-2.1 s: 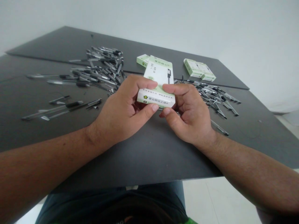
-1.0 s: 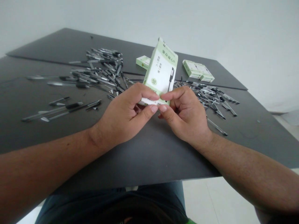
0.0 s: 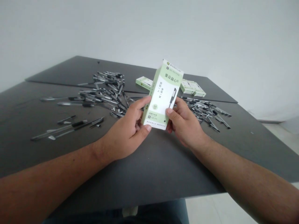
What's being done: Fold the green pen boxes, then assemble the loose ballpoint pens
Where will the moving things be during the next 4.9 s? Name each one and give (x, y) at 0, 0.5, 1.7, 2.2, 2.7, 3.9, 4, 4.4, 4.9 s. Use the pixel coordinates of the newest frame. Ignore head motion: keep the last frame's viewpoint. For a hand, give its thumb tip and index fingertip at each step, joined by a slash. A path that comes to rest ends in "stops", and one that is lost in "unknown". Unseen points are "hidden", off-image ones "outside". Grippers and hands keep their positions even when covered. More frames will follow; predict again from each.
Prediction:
green and white pen box: (163, 95) (166, 101) (169, 106) (155, 111) (145, 99) (146, 100) (145, 101) (142, 101) (147, 96)
right hand: (162, 107)/(163, 98) (153, 117)/(161, 106) (165, 125)/(151, 110) (168, 113)/(141, 118) unknown

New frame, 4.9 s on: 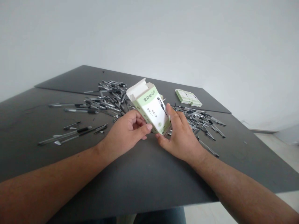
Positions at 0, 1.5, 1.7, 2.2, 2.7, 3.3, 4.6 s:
green and white pen box: (150, 108) (167, 92) (169, 92) (175, 93) (175, 97) stops
green and white pen box: (153, 96) (153, 96) (153, 96) (153, 96) (153, 96) (153, 92) (163, 120)
left hand: (157, 127)/(148, 120) (154, 147)/(155, 148) (154, 149)/(155, 149) (154, 149)/(154, 151) (154, 147)/(154, 150) (153, 138)/(155, 136) (145, 127)/(147, 122)
right hand: (156, 134)/(165, 102) (169, 98)/(174, 94) (171, 98)/(178, 94) (175, 97)/(180, 95) (156, 96)/(161, 87) (156, 102)/(157, 87) (169, 121)/(163, 115)

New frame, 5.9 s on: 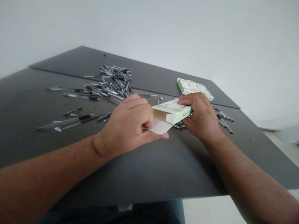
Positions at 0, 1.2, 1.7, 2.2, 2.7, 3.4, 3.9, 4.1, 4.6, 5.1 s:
green and white pen box: (171, 112) (170, 102) (161, 98) (159, 100) (163, 105) (168, 106) (154, 94) (147, 100) (144, 97) (141, 96)
left hand: (163, 124)/(146, 129) (152, 113)/(139, 122) (151, 118)/(143, 126) (156, 123)/(148, 131) (149, 108)/(141, 118) (149, 110)/(139, 122) (149, 93)/(152, 103) (151, 94)/(160, 99) (153, 96)/(155, 98) (151, 94)/(150, 95)

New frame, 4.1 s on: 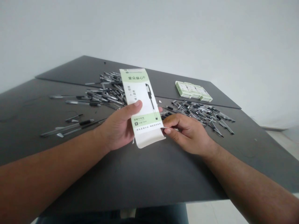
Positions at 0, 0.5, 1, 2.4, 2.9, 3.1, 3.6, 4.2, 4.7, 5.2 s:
green and white pen box: (142, 105) (138, 101) (136, 100) (135, 100) (134, 99) (135, 100) (134, 98) (137, 100) (139, 102) (138, 103)
left hand: (145, 99)/(156, 102) (147, 101)/(150, 102) (145, 98)/(147, 99) (149, 100)/(149, 102) (147, 99)/(147, 100) (148, 99)/(148, 100) (151, 100)/(147, 99) (147, 98)/(150, 102) (147, 97)/(151, 105) (148, 99)/(150, 102)
right hand: (162, 130)/(164, 131) (156, 136)/(158, 134) (158, 140)/(150, 133) (158, 144)/(149, 135) (157, 144)/(146, 130) (155, 145)/(145, 134) (146, 165)/(135, 141) (148, 160)/(139, 133) (149, 161)/(141, 138) (152, 150)/(148, 139)

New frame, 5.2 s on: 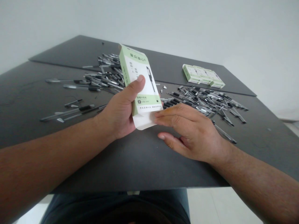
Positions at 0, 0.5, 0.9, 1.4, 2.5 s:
left hand: (152, 79)/(154, 84) (152, 77)/(157, 88) (153, 77)/(157, 86) (150, 75)/(157, 80) (144, 72)/(158, 77)
right hand: (156, 137)/(152, 125) (154, 141)/(144, 125) (154, 138)/(141, 118) (161, 121)/(159, 118) (163, 118)/(156, 116)

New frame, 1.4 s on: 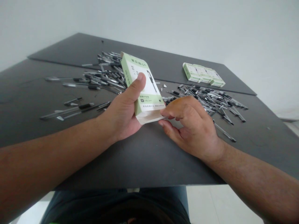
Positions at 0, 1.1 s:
left hand: (150, 73)/(157, 79) (144, 70)/(158, 75)

